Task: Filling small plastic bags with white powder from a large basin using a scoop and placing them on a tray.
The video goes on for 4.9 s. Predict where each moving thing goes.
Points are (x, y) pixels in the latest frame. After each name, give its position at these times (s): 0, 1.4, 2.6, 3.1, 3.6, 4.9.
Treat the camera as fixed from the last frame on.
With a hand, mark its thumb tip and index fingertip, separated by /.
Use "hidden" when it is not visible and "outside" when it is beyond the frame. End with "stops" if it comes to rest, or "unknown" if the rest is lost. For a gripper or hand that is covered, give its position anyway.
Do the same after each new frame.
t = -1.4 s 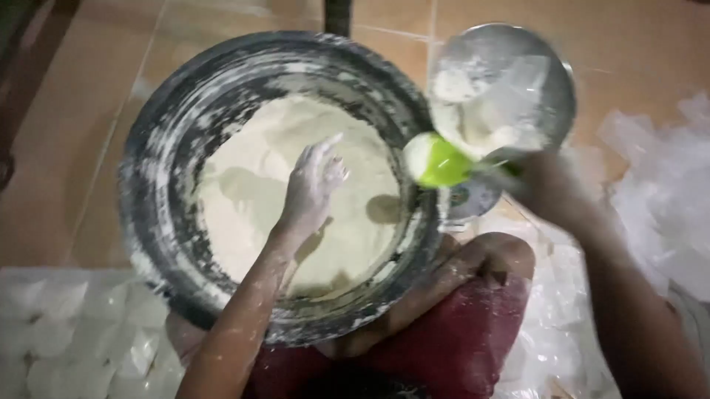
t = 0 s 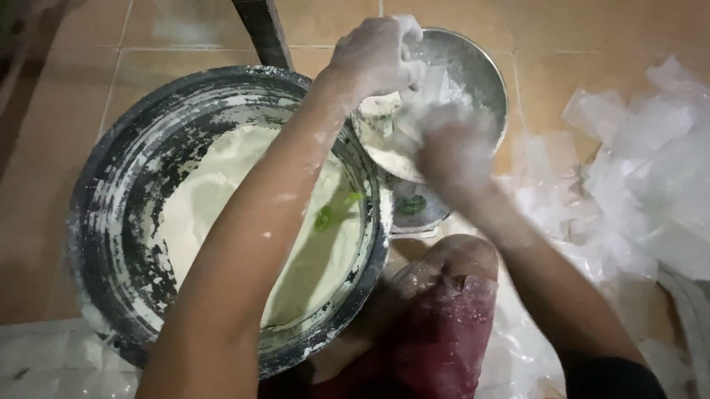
small clear plastic bag: (427, 105) (89, 362) outside hidden hidden hidden
left hand: (417, 77)/(414, 41) (157, 312)/(155, 291) outside (81, 386)/(70, 369) (498, 332)/(509, 314) (546, 357)/(556, 332)
right hand: (398, 154)/(431, 154) outside outside (324, 361)/(311, 354) (538, 331)/(547, 326) (590, 387)/(589, 381)

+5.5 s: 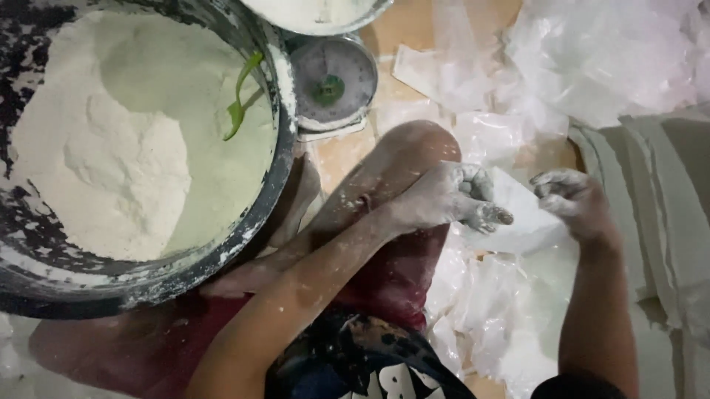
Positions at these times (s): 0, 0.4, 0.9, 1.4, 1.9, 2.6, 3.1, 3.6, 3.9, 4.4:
green plastic scoop: (240, 102) (240, 102) (240, 102) (240, 102) (240, 102) (240, 102) (240, 102) (240, 102) (240, 102) (247, 147)
small clear plastic bag: (521, 216) (470, 229) (494, 233) (428, 217) (206, 196) (156, 236) (151, 252) (136, 224) (162, 240) (138, 224)
left hand: (495, 222)/(479, 209) (428, 216)/(425, 198) (396, 210)/(383, 209) (361, 218)/(363, 161) (149, 220)/(162, 207) (169, 222)/(156, 230) (141, 243)/(130, 246) (137, 236)/(123, 238) (137, 239)/(134, 239) (125, 223)/(127, 215)
right hand: (542, 207)/(540, 192) (506, 215)/(506, 216) (500, 207)/(516, 210) (461, 200)/(435, 169) (209, 143)/(208, 122) (124, 230)/(133, 223) (150, 230)/(159, 222) (181, 249)/(182, 239) (186, 228)/(191, 223) (262, 128)/(276, 132)

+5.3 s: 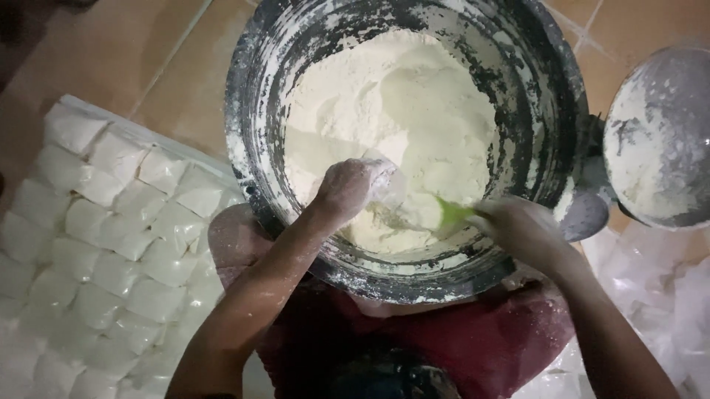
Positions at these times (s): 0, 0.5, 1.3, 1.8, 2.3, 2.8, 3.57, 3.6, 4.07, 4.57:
green plastic scoop: (449, 211) (430, 205) (452, 182) (408, 214) (441, 202) (452, 199) (468, 195) stops
small clear plastic bag: (383, 183) (391, 189) (390, 179) (378, 179) (383, 182) (371, 194) (383, 186) (382, 187) (421, 175) (693, 126)
left hand: (385, 179)/(388, 173) (387, 192)/(394, 185) (397, 180)/(385, 181) (384, 174)/(383, 172) (390, 184)/(398, 172) (385, 182)/(385, 183) (377, 176)/(387, 174) (376, 176)/(386, 173) (437, 168)/(425, 171) outside
right hand: (471, 221)/(475, 218) (455, 221)/(453, 217) (488, 164)/(497, 185) (422, 222)/(433, 219) (466, 223)/(462, 212) (401, 181)/(405, 195) (406, 201)/(412, 206) (409, 201)/(414, 206) (489, 199)/(483, 208) outside

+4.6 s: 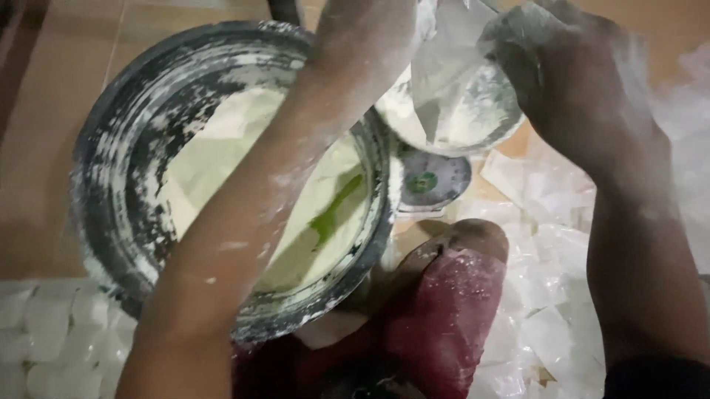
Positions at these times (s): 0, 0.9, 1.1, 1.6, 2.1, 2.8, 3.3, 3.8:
green plastic scoop: (333, 213) (333, 213) (333, 213) (333, 225) (317, 225) (531, 35) (508, 23) (337, 198)
small clear plastic bag: (446, 61) (435, 94) (460, 87) (460, 87) (460, 87) (445, 78) (444, 80) (451, 75)
left hand: (429, 6)/outside (409, 45)/(402, 33) (321, 84)/(323, 82) (225, 217)/(222, 199) (233, 211)/(229, 193) (422, 23)/outside outside (428, 1)/outside
right hand: (505, 49)/(497, 37) (479, 87)/(472, 56) (374, 160)/(372, 150) (331, 198)/(341, 196) (341, 209)/(346, 201) (594, 39)/(608, 22) (579, 28)/(593, 15) (401, 168)/(400, 185)

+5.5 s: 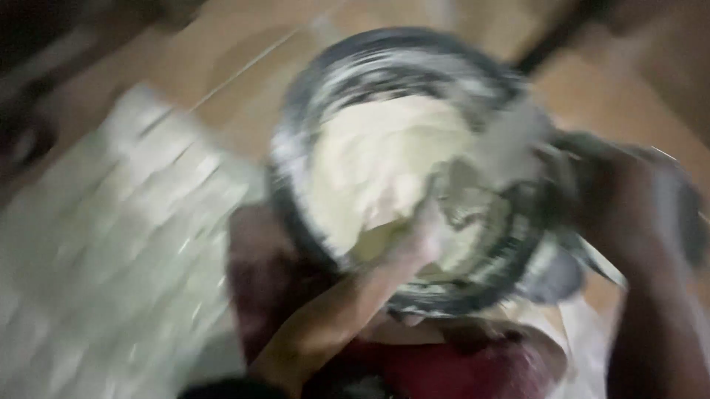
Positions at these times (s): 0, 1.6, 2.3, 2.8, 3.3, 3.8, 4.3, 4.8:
small clear plastic bag: (499, 155) (145, 192) hidden hidden hidden (151, 186) stops
small clear plastic bag: hidden hidden hidden hidden outside (560, 322) (461, 248) (419, 250)
left hand: (443, 172)/(466, 176) (160, 202)/(157, 193) (395, 272)/(407, 251) (385, 267)/(400, 255) (457, 276)/(475, 263) (498, 283)/(513, 248) (414, 242)/(413, 231) (417, 260)/(415, 242)
right hand: (560, 175)/(562, 152) (313, 268)/(302, 241) (544, 352)/(560, 348) outside outside (589, 304)/(583, 296) (497, 238)/(487, 239) (423, 256)/(427, 253)

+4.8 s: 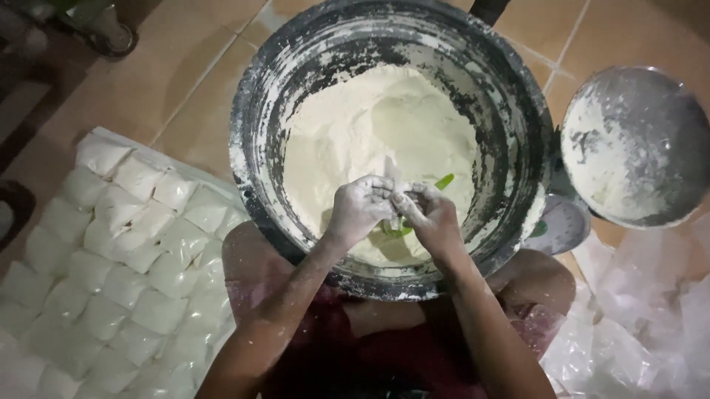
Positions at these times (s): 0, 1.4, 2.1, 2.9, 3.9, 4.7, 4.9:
green plastic scoop: (422, 205) (402, 217) (407, 169) (432, 193) (404, 177) (442, 184) (427, 191)
small clear plastic bag: (393, 194) (363, 154) (357, 171) (367, 182) hidden (360, 186) (363, 184)
left hand: (394, 205)/(389, 188) (353, 158)/(344, 150) (345, 164)/(349, 156) (364, 172)/(365, 172) (378, 185)/(377, 189) (361, 180)/(364, 178) (363, 186)/(364, 179)
right hand: (396, 197)/(402, 195) (422, 195)/(428, 192) (441, 172)/(445, 174) (454, 198)/(457, 204) (359, 167)/(364, 183) (459, 173)/(464, 176) (423, 200)/(451, 195)

